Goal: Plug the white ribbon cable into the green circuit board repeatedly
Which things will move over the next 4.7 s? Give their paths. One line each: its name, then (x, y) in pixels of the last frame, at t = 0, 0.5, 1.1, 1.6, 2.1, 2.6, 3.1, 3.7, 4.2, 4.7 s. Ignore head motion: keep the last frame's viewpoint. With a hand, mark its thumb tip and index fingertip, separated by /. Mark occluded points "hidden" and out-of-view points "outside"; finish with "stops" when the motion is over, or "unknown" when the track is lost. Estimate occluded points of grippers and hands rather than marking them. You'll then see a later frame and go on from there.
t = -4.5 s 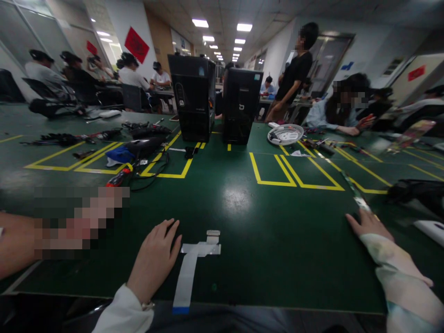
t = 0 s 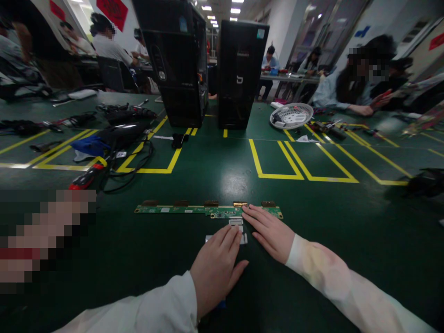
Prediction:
white ribbon cable: (218, 246) (218, 245) (219, 244) (220, 244) (219, 245) (219, 244) (218, 244) (218, 253) (218, 253) (224, 254)
long green circuit board: (210, 210) (209, 210) (209, 210) (209, 209) (210, 210) (210, 210) (210, 211) (211, 217) (212, 217) (216, 221)
left hand: (247, 260)/(243, 233) (246, 258)/(242, 232) (246, 256)/(242, 232) (246, 256)/(244, 231) (246, 255)/(243, 231) (246, 252)/(243, 230) (246, 249)/(244, 230) (213, 251)/(219, 229) (172, 256)/(173, 232) (172, 256)/(173, 232)

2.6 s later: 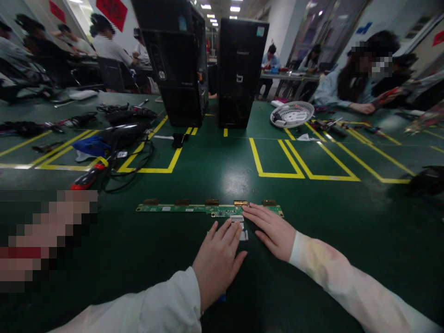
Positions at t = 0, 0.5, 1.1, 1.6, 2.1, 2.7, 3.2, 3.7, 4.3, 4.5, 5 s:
white ribbon cable: (220, 242) (219, 242) (219, 251) (219, 251) (225, 252) (326, 230) hidden hidden (359, 188) (359, 192) (358, 198)
long green circuit board: (211, 208) (210, 209) (212, 215) (213, 215) (217, 218) (358, 232) hidden hidden (384, 181) (386, 182) (391, 193)
left hand: (246, 250)/(244, 229) (246, 248)/(245, 228) (214, 249)/(220, 228) (173, 254)/(174, 231) stops
right hand: (257, 231)/(242, 214) (256, 231)/(242, 214) (254, 231)/(242, 214) (251, 230)/(239, 215) (245, 249)/(234, 227) (352, 246)/(342, 227) unknown

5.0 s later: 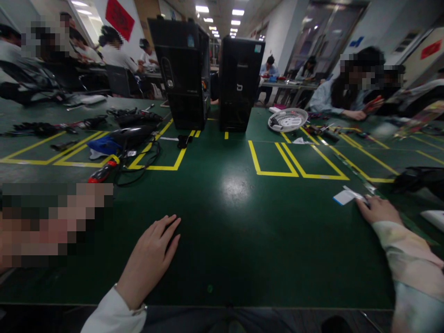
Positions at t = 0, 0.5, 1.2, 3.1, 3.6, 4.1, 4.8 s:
white ribbon cable: (348, 195) (260, 209) (186, 255) stops
long green circuit board: (362, 180) (362, 180) (362, 180) (347, 208) (341, 207) (336, 207) (223, 197)
right hand: (357, 198)/(364, 198) (279, 211)/(273, 198) (219, 247)/(209, 224) (385, 227)/(380, 220) unknown

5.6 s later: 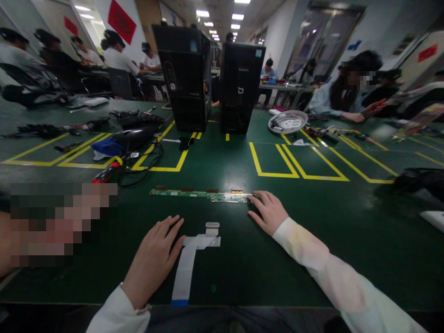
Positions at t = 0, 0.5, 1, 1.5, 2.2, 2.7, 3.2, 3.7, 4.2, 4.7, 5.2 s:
white ribbon cable: (189, 255) (189, 255) (208, 237) (216, 228) stops
left hand: (184, 239)/(183, 220) (185, 241)/(188, 221) (225, 252)/(231, 229) (239, 230)/(238, 215) (239, 232)/(238, 213) (239, 234)/(239, 215) unknown
right hand: (249, 211)/(249, 197) (245, 214)/(240, 199) stops

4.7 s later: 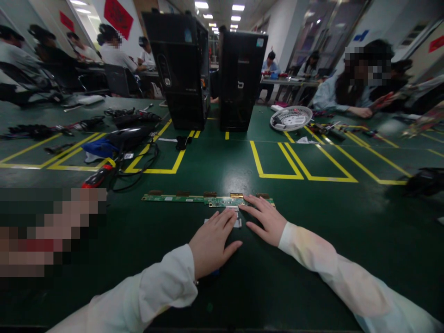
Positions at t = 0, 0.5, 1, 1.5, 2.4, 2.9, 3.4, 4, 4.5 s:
white ribbon cable: (215, 231) (215, 234) (215, 234) (215, 234) (268, 233) (312, 214) (346, 199) (351, 193) (351, 195)
long green circuit board: (210, 200) (211, 200) (210, 201) (209, 201) (273, 206) (322, 195) (357, 187) (364, 185) (367, 186)
left hand: (241, 243)/(239, 215) (240, 236)/(238, 207) (187, 240)/(184, 217) (176, 242)/(172, 220) stops

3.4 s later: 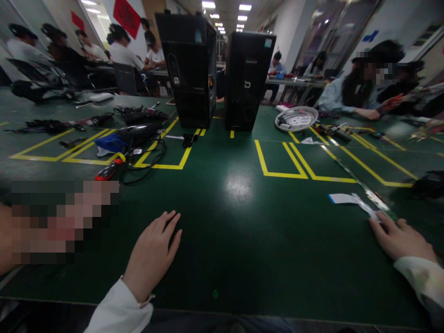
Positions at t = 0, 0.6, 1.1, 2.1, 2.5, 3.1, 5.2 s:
white ribbon cable: (350, 199) (355, 193) (355, 194) (354, 200) (349, 201) (237, 217) (192, 254)
long green circuit board: (361, 186) (368, 184) (371, 185) (372, 187) (373, 189) (373, 189) (361, 196)
right hand: (372, 215)/(378, 212) (369, 202)/(380, 204) (374, 199)/(378, 205) (369, 204)/(376, 208) (360, 205)/(366, 204) (246, 228)/(247, 206) (359, 199)/(361, 200)

